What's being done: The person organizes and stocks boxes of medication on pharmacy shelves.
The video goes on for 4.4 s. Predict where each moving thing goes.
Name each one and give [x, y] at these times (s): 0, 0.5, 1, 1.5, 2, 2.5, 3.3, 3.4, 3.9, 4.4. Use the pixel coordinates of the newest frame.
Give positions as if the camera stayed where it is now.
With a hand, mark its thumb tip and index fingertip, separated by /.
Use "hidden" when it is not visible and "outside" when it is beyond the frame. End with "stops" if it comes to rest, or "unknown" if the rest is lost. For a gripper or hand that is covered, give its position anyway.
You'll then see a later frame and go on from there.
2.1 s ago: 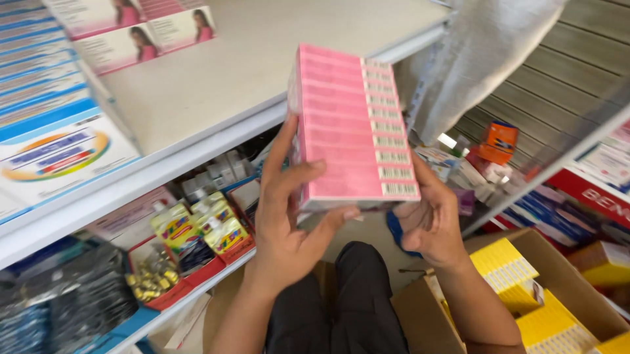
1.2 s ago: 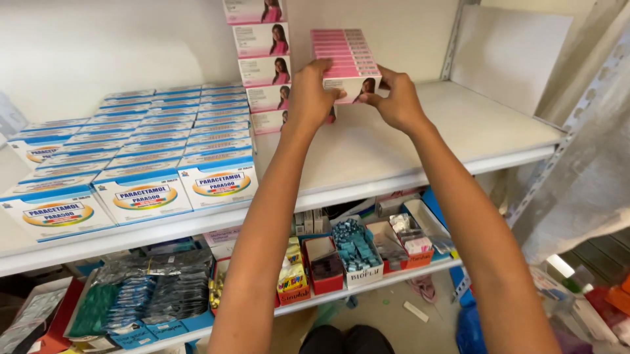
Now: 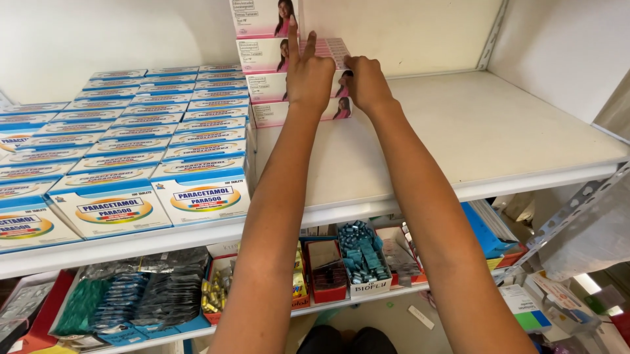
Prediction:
pink bundle of medicine boxes: [333, 67] [333, 65] [334, 69] [335, 88] stops
left hand: [313, 74]/[316, 82] [315, 71]/[319, 76] [315, 74]/[318, 81] [396, 83]/[416, 28] outside outside outside outside outside outside
right hand: [350, 78]/[346, 62] [355, 74]/[347, 55] [362, 81]/[348, 56] [406, 105]/[432, 58] outside outside outside outside outside outside

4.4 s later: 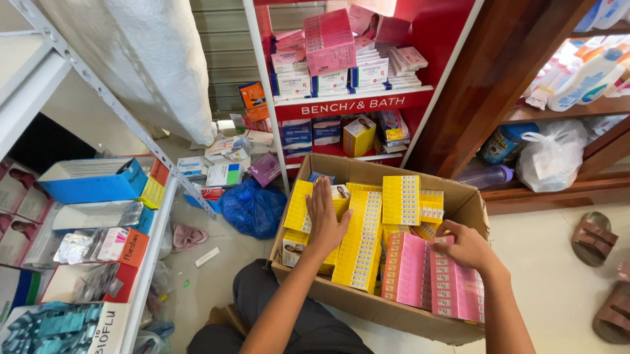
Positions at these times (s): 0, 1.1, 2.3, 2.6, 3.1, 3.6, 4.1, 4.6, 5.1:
pink bundle of medicine boxes: [456, 282] [163, 262] hidden hidden hidden hidden hidden hidden hidden
left hand: [350, 211]/[326, 179] [203, 310]/[123, 297] unknown
right hand: [435, 245]/[441, 237] [187, 166]/[167, 182] outside unknown

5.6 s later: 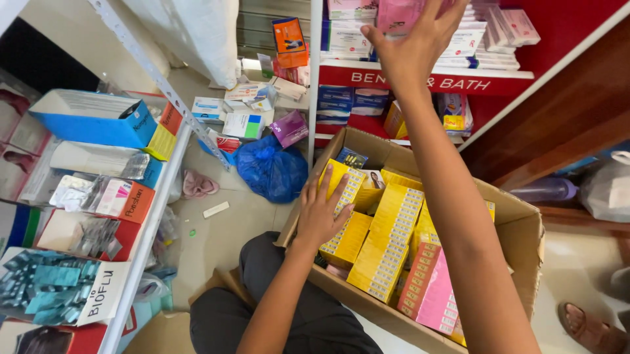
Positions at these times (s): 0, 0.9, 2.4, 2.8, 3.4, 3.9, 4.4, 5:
pink bundle of medicine boxes: [402, 15] [339, 118] hidden hidden hidden hidden hidden hidden
left hand: [351, 205]/[346, 175] [330, 216]/[292, 179] unknown
right hand: [371, 37]/outside [413, 129]/[371, 91] unknown

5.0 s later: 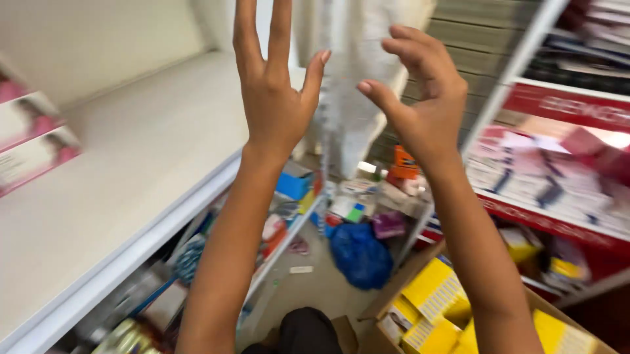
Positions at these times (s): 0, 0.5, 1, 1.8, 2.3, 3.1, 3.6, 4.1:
pink bundle of medicine boxes: [596, 152] [596, 152] [596, 152] [599, 151] [606, 163] [488, 217] [338, 156] [140, 65]
left hand: [319, 59]/[281, 4] [543, 132]/[546, 81] [576, 231]/[586, 186] [367, 348]/[352, 320] outside/[374, 353] [479, 277]/[467, 208] [373, 233]/[351, 198] [196, 155]/[118, 100]
right hand: [365, 83]/[386, 45] outside outside [608, 171]/outside [613, 183]/outside [535, 269]/[564, 250] [399, 223]/[429, 167] [213, 137]/[213, 75]

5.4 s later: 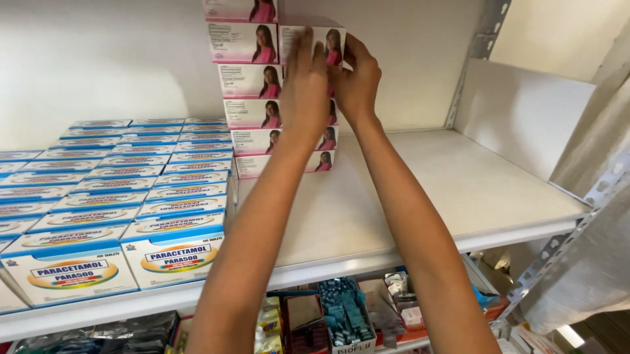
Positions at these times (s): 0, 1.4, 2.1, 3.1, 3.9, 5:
left hand: [314, 74]/[320, 42] [492, 131]/[506, 86] outside outside outside outside
right hand: [330, 62]/[344, 31] [519, 149]/[559, 106] unknown

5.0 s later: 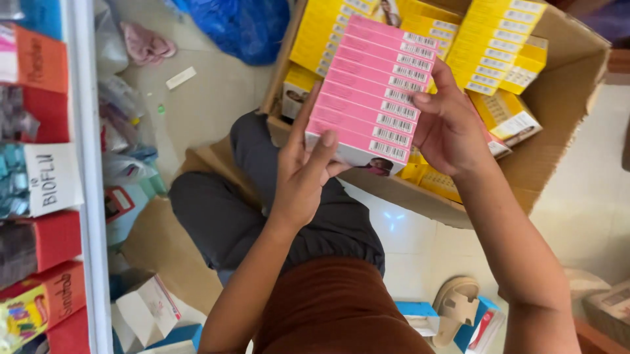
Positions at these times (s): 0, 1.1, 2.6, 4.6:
pink bundle of medicine boxes: [372, 93] outside hidden hidden
left hand: [325, 132]/[317, 89] [46, 275]/outside unknown
right hand: [428, 96]/[418, 54] [92, 238]/[73, 110] unknown

